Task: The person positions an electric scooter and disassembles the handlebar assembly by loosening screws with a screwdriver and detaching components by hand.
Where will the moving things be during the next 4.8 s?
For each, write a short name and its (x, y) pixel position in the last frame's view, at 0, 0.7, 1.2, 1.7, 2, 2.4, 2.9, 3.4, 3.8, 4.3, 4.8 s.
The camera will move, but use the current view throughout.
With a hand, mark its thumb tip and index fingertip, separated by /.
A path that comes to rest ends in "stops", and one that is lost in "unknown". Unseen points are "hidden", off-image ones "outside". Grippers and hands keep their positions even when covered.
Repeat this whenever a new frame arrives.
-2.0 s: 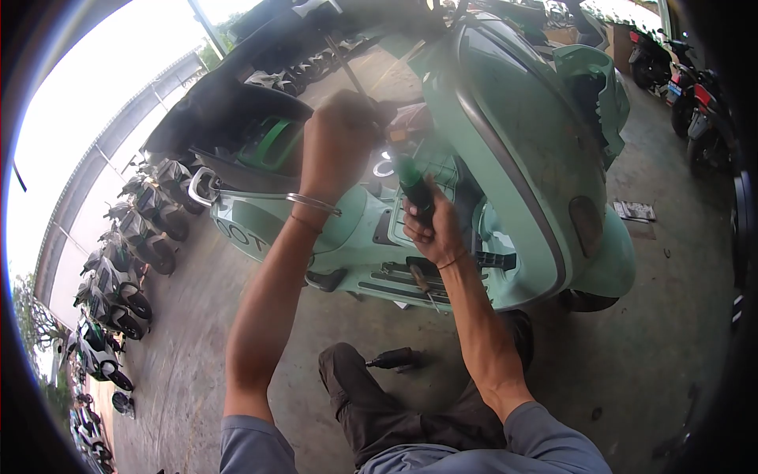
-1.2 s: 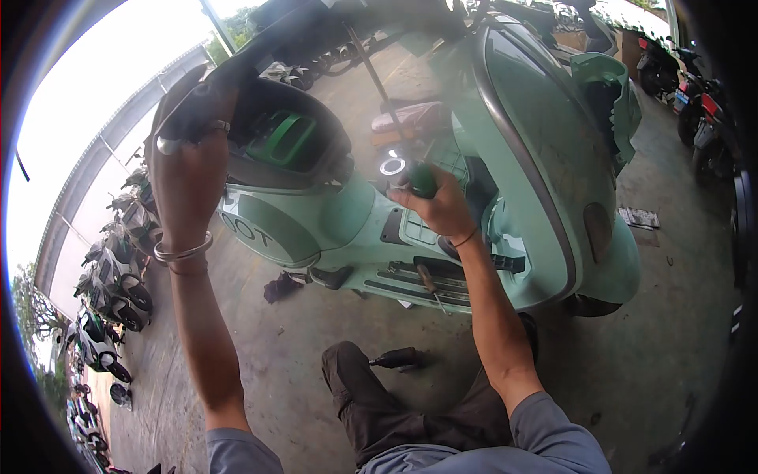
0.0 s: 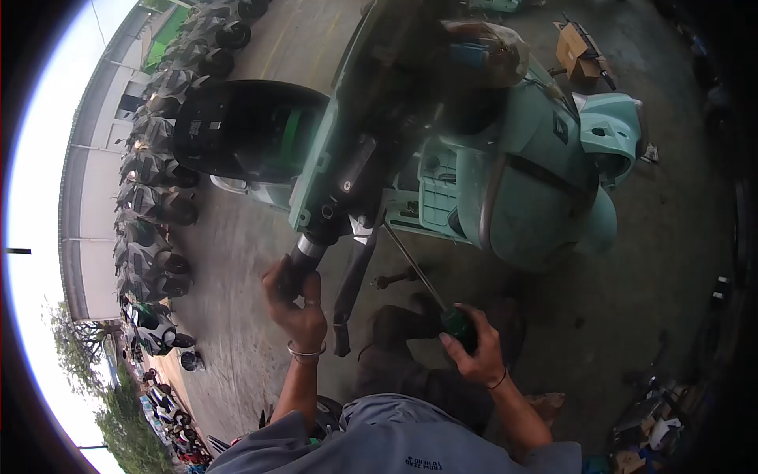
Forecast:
long screwdriver with green and black handle: (450, 316) (527, 357) (458, 342) (449, 348) (454, 348) (457, 346) (462, 351) (442, 356) (445, 374) (461, 360) (411, 369)
left hand: (311, 274)/(285, 258) (319, 277)/(317, 265) (308, 251)/(320, 242) (303, 256)/(313, 243) (307, 257)/(316, 245) (311, 250)/(323, 242) (307, 255)/(327, 243) (335, 253)/(324, 242) (353, 295)/(356, 278) (346, 292)/(392, 277) (333, 284)/(383, 263)
right hand: (446, 340)/(458, 307) (542, 390)/(541, 333) (473, 374)/(467, 323) (466, 374)/(456, 332) (484, 357)/(447, 353) (470, 387)/(468, 335) (467, 381)/(462, 345) (463, 397)/(452, 355) (450, 395)/(455, 357) (465, 408)/(490, 363) (387, 334)/(418, 329)

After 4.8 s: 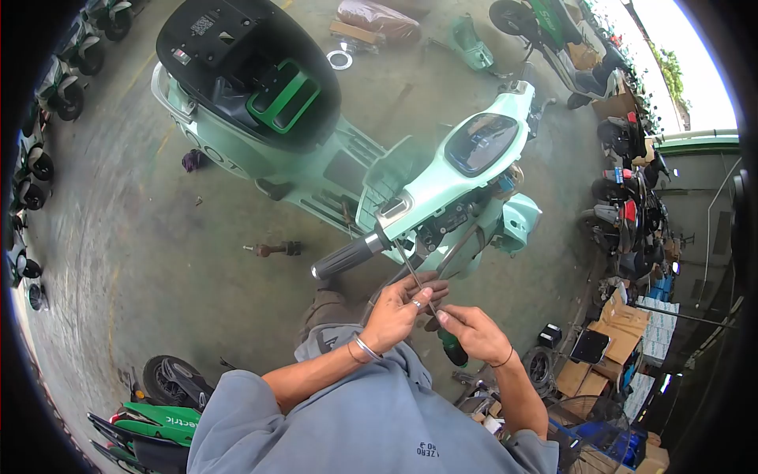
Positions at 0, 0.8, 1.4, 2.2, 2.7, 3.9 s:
long screwdriver with green and black handle: (444, 333) (457, 343) (452, 341) (439, 339) (449, 347) (486, 306)
left hand: (434, 287)/(437, 275) (409, 272)/(406, 247) (417, 263)/(411, 250) (395, 254)/(396, 247) (400, 252)/(402, 245) (439, 256)/(439, 250)
right hand: (441, 315)/(435, 312) (435, 314)/(428, 307) (445, 312)/(433, 310) (438, 317)/(428, 305) (441, 329)/(430, 316) (483, 284)/(473, 290)

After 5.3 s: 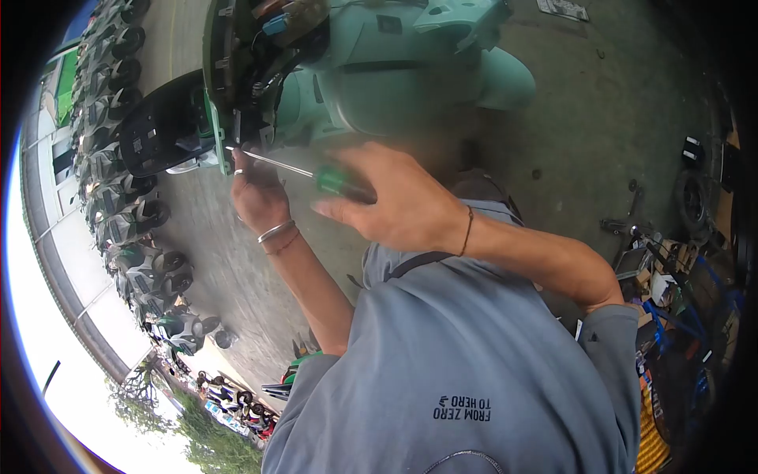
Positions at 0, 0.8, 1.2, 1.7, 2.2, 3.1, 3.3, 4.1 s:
long screwdriver with green and black handle: (326, 179) (327, 166) (351, 204) (319, 237) (314, 237) (280, 248) (287, 219) (310, 195)
left hand: (234, 154)/(244, 146) (246, 153)/(260, 147) (253, 167)/(271, 166) (254, 174)/(270, 181) (250, 179)/(257, 171) (237, 168)/(258, 159) (240, 177)/(260, 163) (260, 158)/(281, 162)
right hand: (336, 193)/(330, 150) (346, 183)/(340, 153) (364, 223)/(358, 194) (330, 256)/(328, 230) (325, 257)/(322, 232) (295, 283)/(302, 248) (315, 261)/(326, 238) (323, 217)/(318, 186)

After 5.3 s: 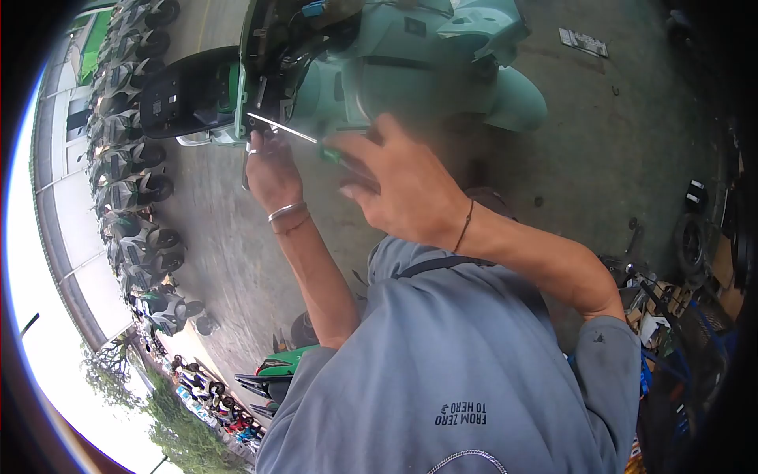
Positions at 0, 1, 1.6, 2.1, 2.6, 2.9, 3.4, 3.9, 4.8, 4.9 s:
long screwdriver with green and black handle: (329, 150) (339, 141) (338, 145) (351, 133) (352, 127) (352, 128) (356, 142) (349, 129) (383, 182) (395, 194)
left hand: (252, 134)/(262, 131) (244, 118)/(247, 129) (243, 116)/(243, 120) (242, 116)/(244, 119) (244, 116)/(245, 124) (243, 122)/(249, 119) (241, 123)/(246, 122) (243, 125)/(248, 124) (249, 153)/(264, 138) (255, 152)/(273, 139)
right hand: (358, 183)/(346, 151) (288, 132)/(308, 130) (268, 143)/(286, 133) (279, 126)/(282, 118) (278, 132)/(268, 112) (274, 130)/(265, 116) (274, 137)/(266, 115) (273, 132)/(263, 115) (305, 164)/(299, 142) (322, 175)/(311, 154)

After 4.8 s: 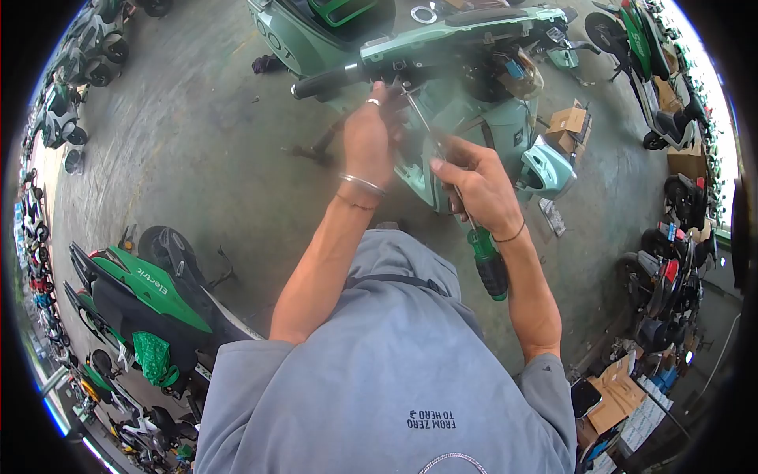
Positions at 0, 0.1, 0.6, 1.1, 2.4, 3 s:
long screwdriver with green and black handle: (478, 237) (475, 250) (461, 284) (429, 201) (416, 183) (435, 183)
left hand: (376, 85)/(397, 91) (381, 91)/(404, 102) (382, 155)/(388, 153) (425, 149)/(424, 155) (388, 89)/(377, 91) (407, 100)/(407, 92)
right hand: (439, 165)/(431, 136) (435, 183)/(425, 152) (438, 221)/(425, 208) (433, 200)/(422, 198) (418, 208)/(420, 183) (455, 202)/(424, 191)

